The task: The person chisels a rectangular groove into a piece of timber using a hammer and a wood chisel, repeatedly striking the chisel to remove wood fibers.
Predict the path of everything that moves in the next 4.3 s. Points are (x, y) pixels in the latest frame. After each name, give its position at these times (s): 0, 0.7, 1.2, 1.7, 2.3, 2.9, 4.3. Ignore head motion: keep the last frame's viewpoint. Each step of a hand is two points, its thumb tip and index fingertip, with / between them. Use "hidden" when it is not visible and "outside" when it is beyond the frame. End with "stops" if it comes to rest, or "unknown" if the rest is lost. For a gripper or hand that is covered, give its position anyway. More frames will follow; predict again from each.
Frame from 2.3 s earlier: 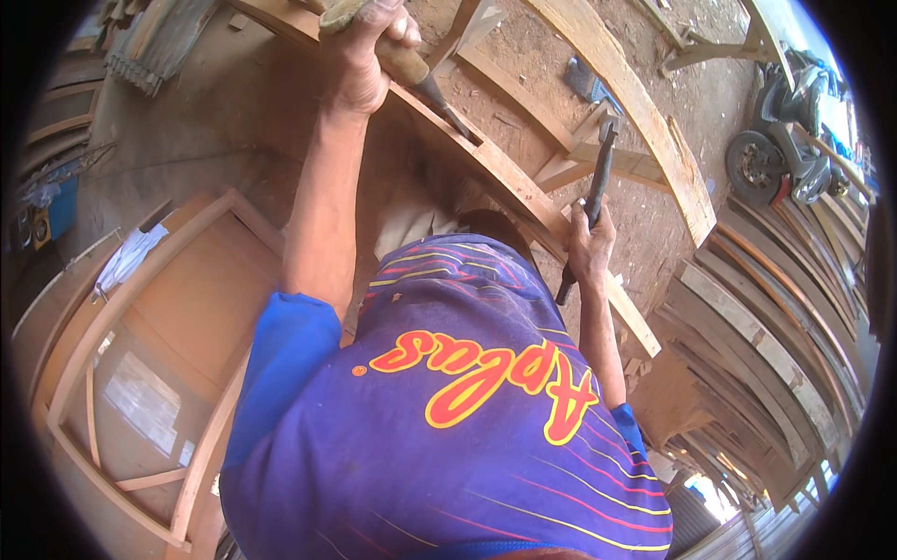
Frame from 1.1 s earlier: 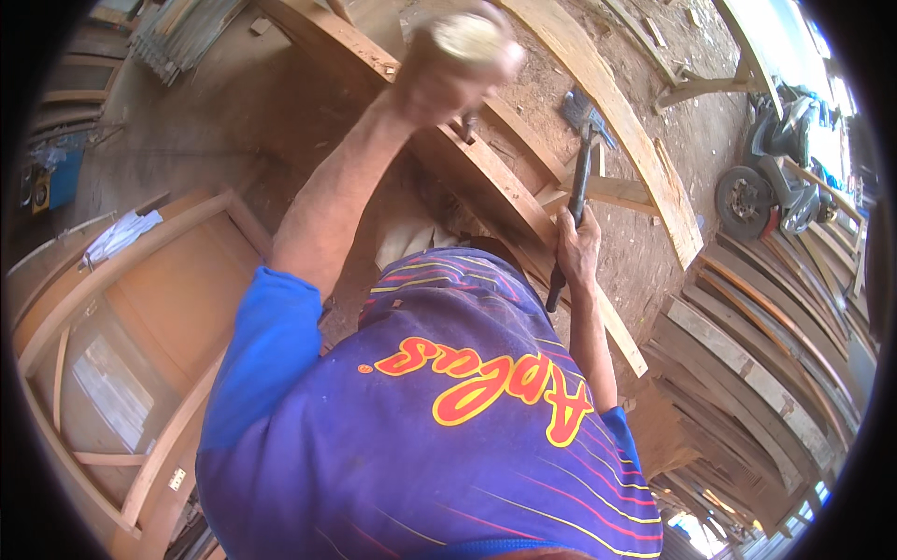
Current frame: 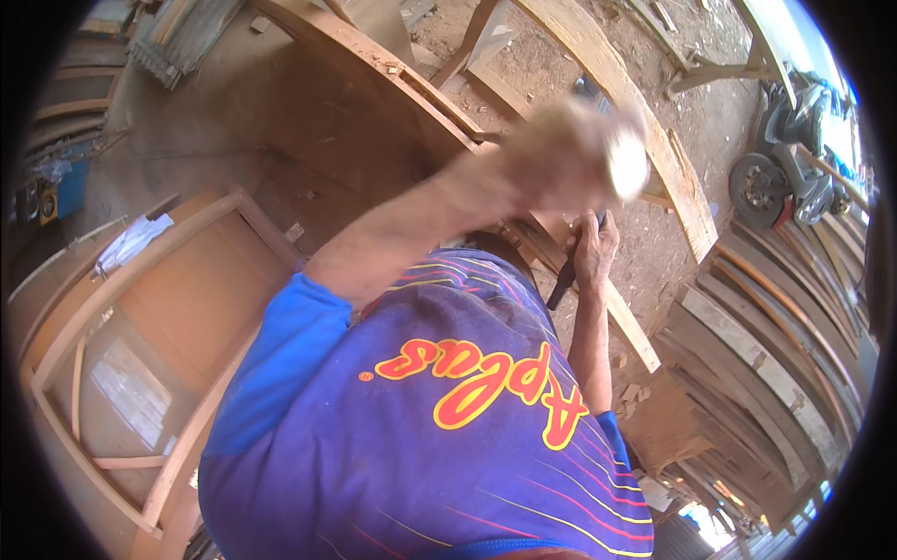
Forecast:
wood-handled chisel: (568, 147) (364, 3) (389, 20) (397, 47) (397, 43) (401, 49) (504, 105)
claw hammer: (577, 252) (600, 211) (599, 211) (599, 211) (597, 205) (595, 207) (709, 116)
left hand: (623, 180)/(633, 154) outside outside outside outside outside (614, 21)/(605, 23)
right hand: (589, 211)/(582, 225) (594, 212)/(585, 227) (594, 211)/(586, 228) (595, 210)/(586, 226) (589, 207)/(584, 222) (588, 207)/(583, 225) (702, 114)/(700, 106)

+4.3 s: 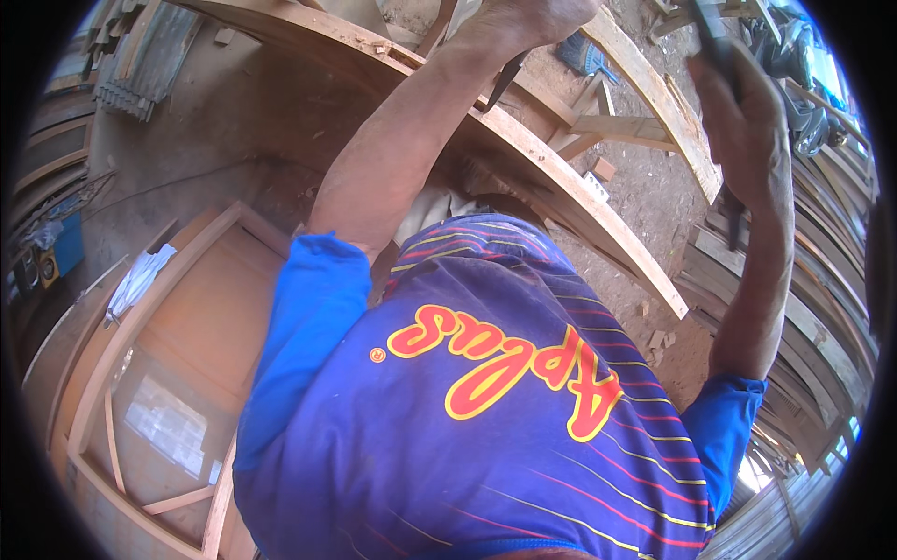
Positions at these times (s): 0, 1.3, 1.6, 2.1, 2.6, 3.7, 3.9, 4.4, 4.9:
wood-handled chisel: (512, 67) (506, 81) (501, 12) (421, 16) outside outside outside (492, 37) (492, 82)
claw hammer: (720, 63) (811, 157) (703, 72) (717, 107) (674, 127) (644, 134) (642, 138) (638, 143) (695, 109)
left hand: outside (599, 2)/outside (553, 17)/(535, 31) outside/(462, 1) outside outside outside outside outside
right hand: (716, 62)/(709, 53) (792, 86)/(792, 66) (679, 93)/(692, 92) (694, 125)/(705, 135) (658, 151)/(664, 155) (633, 156)/(639, 162) (632, 159)/(639, 165) (629, 167)/(635, 167) (671, 140)/(678, 131)

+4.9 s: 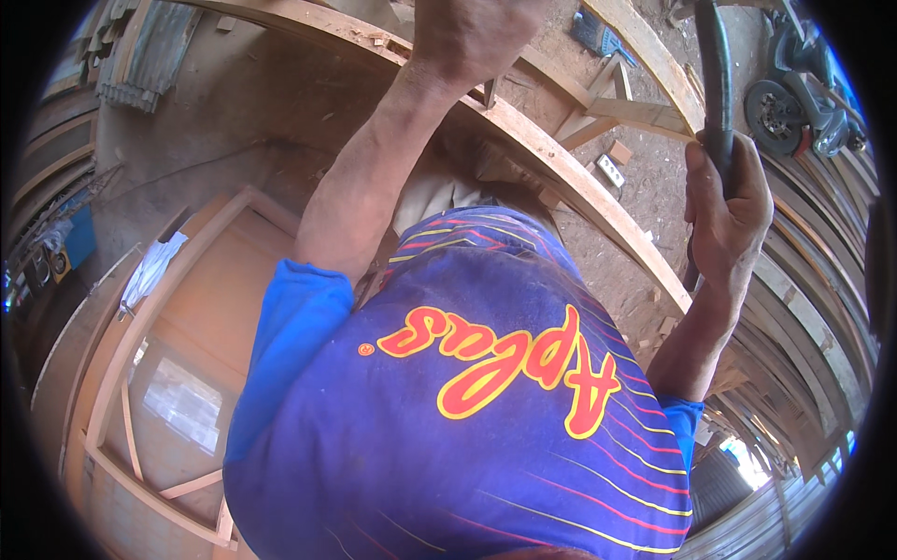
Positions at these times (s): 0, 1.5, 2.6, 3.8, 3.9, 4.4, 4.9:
wood-handled chisel: (491, 87) (488, 91) (489, 109) (557, 20) (568, 19) (508, 98) (508, 90)
claw hammer: (716, 119) (680, 148) (770, 104) (834, 258) (824, 242) (836, 214) (849, 226)
left hand: outside outside outside (612, 28)/(609, 5) (613, 35)/(614, 15) (593, 17)/(587, 4) (592, 21)/(587, 11)
right hand: (688, 152)/(696, 140) (661, 177)/(671, 174) (758, 128)/(764, 101) unknown

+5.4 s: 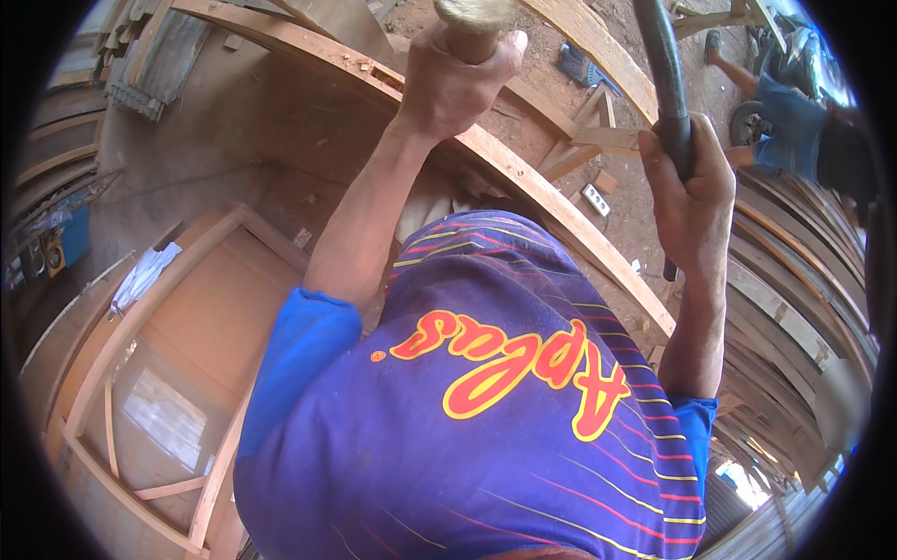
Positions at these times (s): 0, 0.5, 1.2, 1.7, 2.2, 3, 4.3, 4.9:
wood-handled chisel: (471, 39) (456, 32) (519, 50) (505, 45) (506, 55) (496, 42) (448, 41) (469, 34)
claw hammer: (671, 112) (693, 129) (666, 116) (720, 145) (754, 194) (748, 107) (729, 82) (582, 185)
left hand: (521, 40)/(507, 62) (522, 28)/(508, 30) (545, 54)/(544, 39) (541, 66)/(535, 46) (553, 75)/(548, 59) (530, 63)/(526, 48) (481, 41)/(480, 40) (509, 32)/(497, 34)
right hand: (648, 137)/(660, 138) (667, 151)/(671, 151) (691, 172)/(698, 165) (695, 178)/(701, 165) (748, 197)/(754, 187) (706, 173)/(715, 171) (691, 204)/(713, 198) (550, 213)/(555, 212)

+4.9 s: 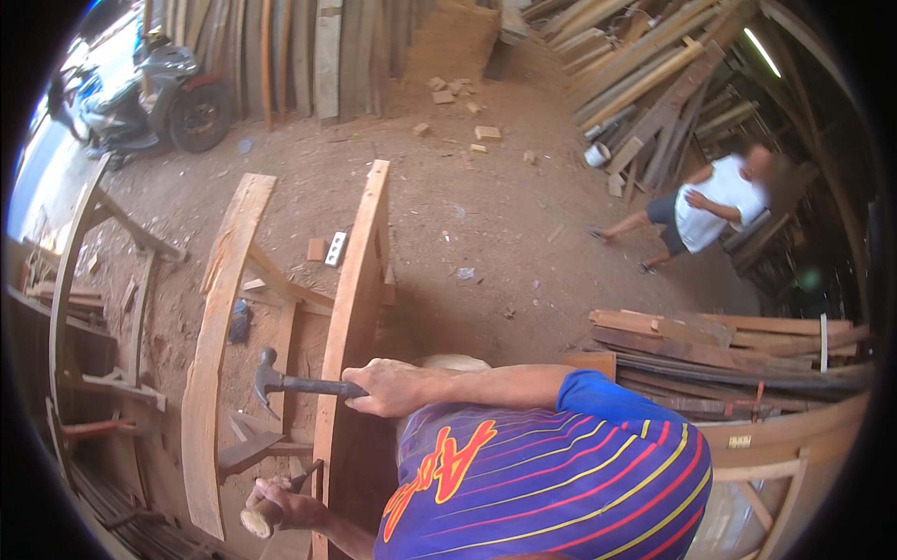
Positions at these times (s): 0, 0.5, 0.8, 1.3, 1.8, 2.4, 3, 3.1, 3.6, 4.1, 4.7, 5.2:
wood-handled chisel: (278, 504) (281, 494) (276, 498) (285, 503) (286, 505) (288, 510) (293, 526) (289, 527) (288, 532) (281, 525) (286, 521) (287, 528)
claw hammer: (320, 386) (349, 382) (353, 381) (349, 378) (350, 372) (342, 374) (342, 384) (339, 386) (337, 387) (345, 389) (352, 389) (352, 389)
left hand: (259, 482)/(265, 487) (254, 481)/(261, 485) (256, 480)/(263, 485) (276, 484)/(276, 489) (270, 480)/(278, 487) (272, 487)/(278, 494) (267, 512)/(276, 515) (265, 511)/(273, 516) (266, 514)/(277, 516) (257, 506)/(268, 509) (258, 504)/(272, 504) (260, 511)/(275, 510)
right hand: (354, 404)/(353, 389) (378, 391)/(380, 379) (381, 391)/(383, 378) (379, 386)/(382, 373) (380, 376)/(383, 359) (375, 374)/(373, 358) (369, 379)/(367, 361) (367, 380)/(363, 363) (367, 379)/(366, 364) (373, 382)/(374, 365) stops

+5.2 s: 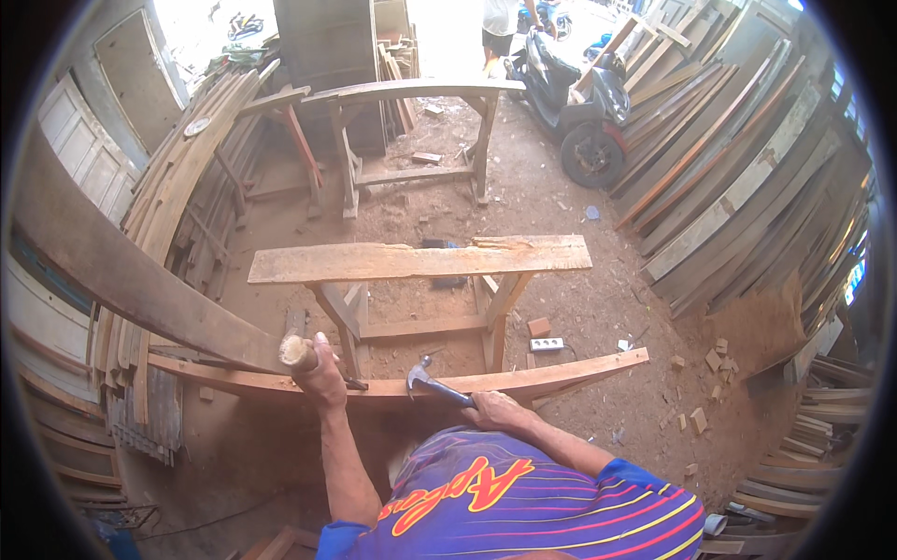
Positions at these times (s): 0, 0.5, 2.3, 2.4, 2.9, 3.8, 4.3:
wood-handled chisel: (311, 361) (334, 337) (332, 366) (338, 379) (375, 337) (365, 350) (314, 363)
claw hammer: (450, 393) (441, 327) (347, 312) (372, 372) (416, 331) (504, 324) (527, 375)
left hand: (320, 337)/(325, 350) (357, 318)/(353, 322) (354, 354)/(350, 363) (358, 352)/(355, 361) (393, 339)/(390, 337) (395, 338)/(389, 343) (312, 333)/(311, 340)
right hand: (466, 411)/(479, 409) (459, 359)/(471, 352) (399, 350)/(419, 333) (417, 380)/(429, 363) (467, 373)/(479, 358) (508, 359)/(523, 356) (529, 396)/(543, 398)

